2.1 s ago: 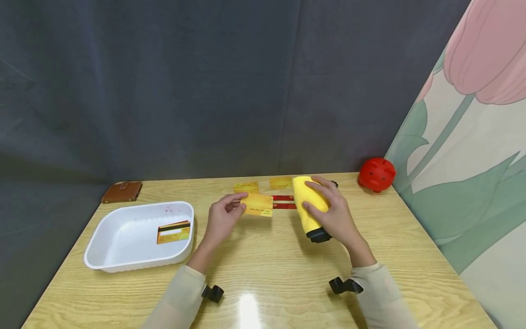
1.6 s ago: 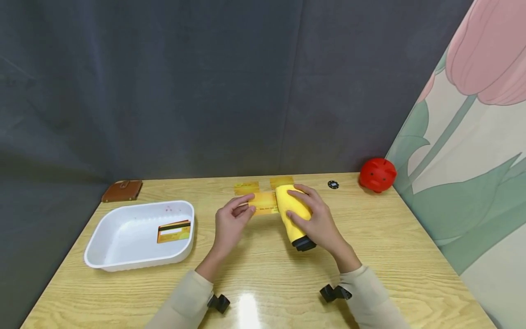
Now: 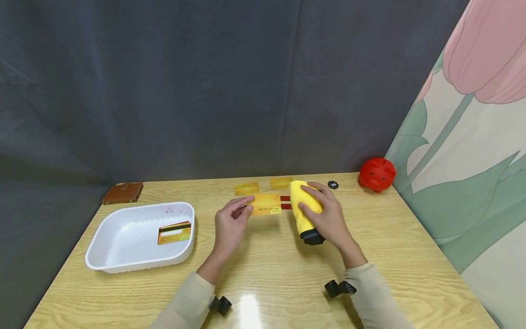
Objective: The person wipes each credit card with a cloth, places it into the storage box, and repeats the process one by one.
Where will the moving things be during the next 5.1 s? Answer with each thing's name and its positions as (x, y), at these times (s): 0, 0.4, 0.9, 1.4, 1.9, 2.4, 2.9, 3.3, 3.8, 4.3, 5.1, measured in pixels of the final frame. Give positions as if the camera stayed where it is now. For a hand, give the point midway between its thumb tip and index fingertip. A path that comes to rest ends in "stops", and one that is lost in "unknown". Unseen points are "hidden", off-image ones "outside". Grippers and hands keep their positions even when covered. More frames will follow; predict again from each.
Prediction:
folded yellow cloth with dark edge: (306, 212) (315, 206) (316, 206) (316, 207) (315, 208) (316, 207) (307, 211) (293, 219) (277, 230) (284, 225) (321, 207)
yellow credit card: (265, 204) (261, 201) (260, 197) (257, 195) (254, 195) (256, 196) (260, 199) (264, 204) (254, 210) (261, 210) (256, 208)
left hand: (260, 202) (253, 201) (254, 200) (252, 202) (248, 196) (250, 199) (255, 202) (262, 206) (264, 207) (267, 208) (247, 209)
right hand: (306, 197) (317, 191) (317, 191) (318, 192) (318, 192) (318, 193) (308, 196) (292, 205) (274, 218) (282, 211) (322, 192)

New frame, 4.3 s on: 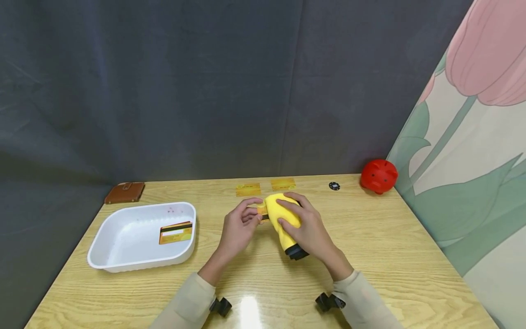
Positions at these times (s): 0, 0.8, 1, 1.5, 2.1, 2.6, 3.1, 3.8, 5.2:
folded yellow cloth with dark edge: (285, 226) (322, 208) (322, 207) (322, 208) (321, 209) (320, 209) (319, 210) (320, 210) (323, 208)
yellow credit card: (262, 211) (257, 208) (232, 210) (179, 204) (169, 222) (174, 224) (176, 222) (177, 227) (173, 234)
left hand: (268, 209) (248, 209) (223, 209) (170, 206) (159, 218) (168, 220) (169, 217) (169, 221) (184, 217)
right hand: (283, 211) (324, 193) (325, 192) (325, 192) (324, 193) (322, 194) (322, 195) (321, 195) (325, 193)

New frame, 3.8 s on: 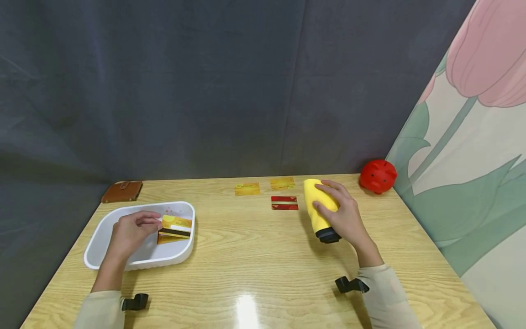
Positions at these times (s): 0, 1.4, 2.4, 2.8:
folded yellow cloth with dark edge: (320, 210) (323, 208) (330, 206) (330, 206)
left hand: (167, 221) (182, 217) (284, 204) (283, 203)
right hand: (321, 195) (325, 193) (332, 191) (333, 191)

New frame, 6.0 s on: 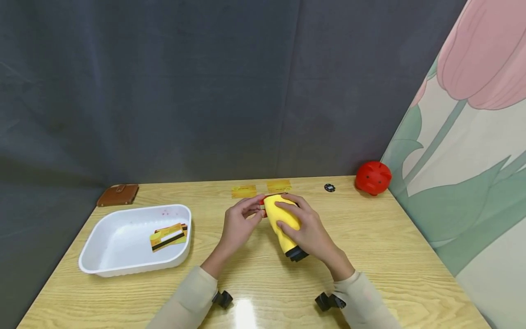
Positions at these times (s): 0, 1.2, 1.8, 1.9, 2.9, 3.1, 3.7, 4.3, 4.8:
folded yellow cloth with dark edge: (284, 227) (311, 211) (311, 211) (311, 211) (310, 212) (306, 213) (286, 223) (287, 221) (306, 213)
left hand: (271, 203) (262, 199) (257, 198) (257, 198) (257, 197) (258, 198) (271, 205) (272, 205) (265, 202)
right hand: (282, 214) (313, 196) (313, 196) (313, 196) (311, 198) (306, 199) (286, 209) (286, 207) (308, 199)

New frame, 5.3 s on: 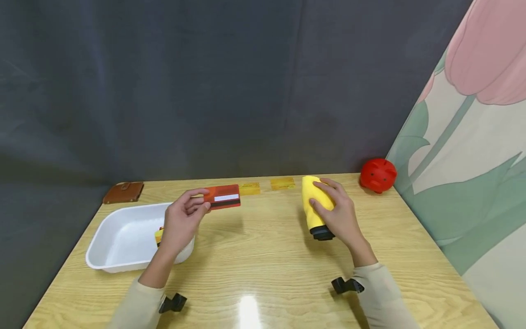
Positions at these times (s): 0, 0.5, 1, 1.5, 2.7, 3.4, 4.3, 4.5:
folded yellow cloth with dark edge: (316, 207) (316, 208) (317, 208) (317, 208) (316, 209) (317, 208) (329, 205) (329, 205)
red credit card: (222, 196) (171, 204) (163, 211) (171, 222) (176, 223) (166, 238) stops
left hand: (215, 197) (162, 202) (152, 208) (163, 219) (167, 220) (177, 210) (256, 183) (257, 187)
right hand: (318, 193) (319, 193) (319, 193) (319, 194) (318, 195) (319, 194) (332, 190) (332, 190)

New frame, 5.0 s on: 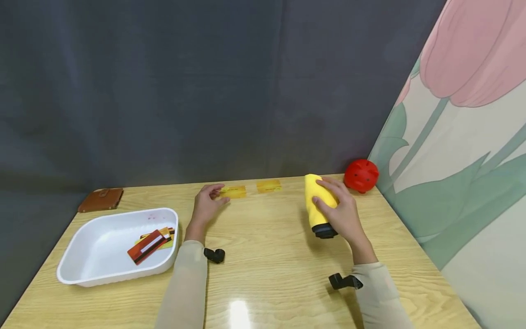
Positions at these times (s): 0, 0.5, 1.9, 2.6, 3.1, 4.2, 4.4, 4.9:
folded yellow cloth with dark edge: (318, 206) (319, 207) (316, 207) (309, 208) (290, 216) (277, 225) (283, 221) (297, 214)
yellow credit card: (234, 192) (233, 193) (237, 197) (254, 198) (259, 204) (253, 208) (259, 209) (257, 203)
left hand: (232, 192) (232, 191) (236, 194) (250, 197) (256, 206) (262, 209) (262, 210) (253, 204)
right hand: (321, 191) (321, 192) (318, 192) (311, 193) (290, 201) (275, 212) (282, 207) (297, 200)

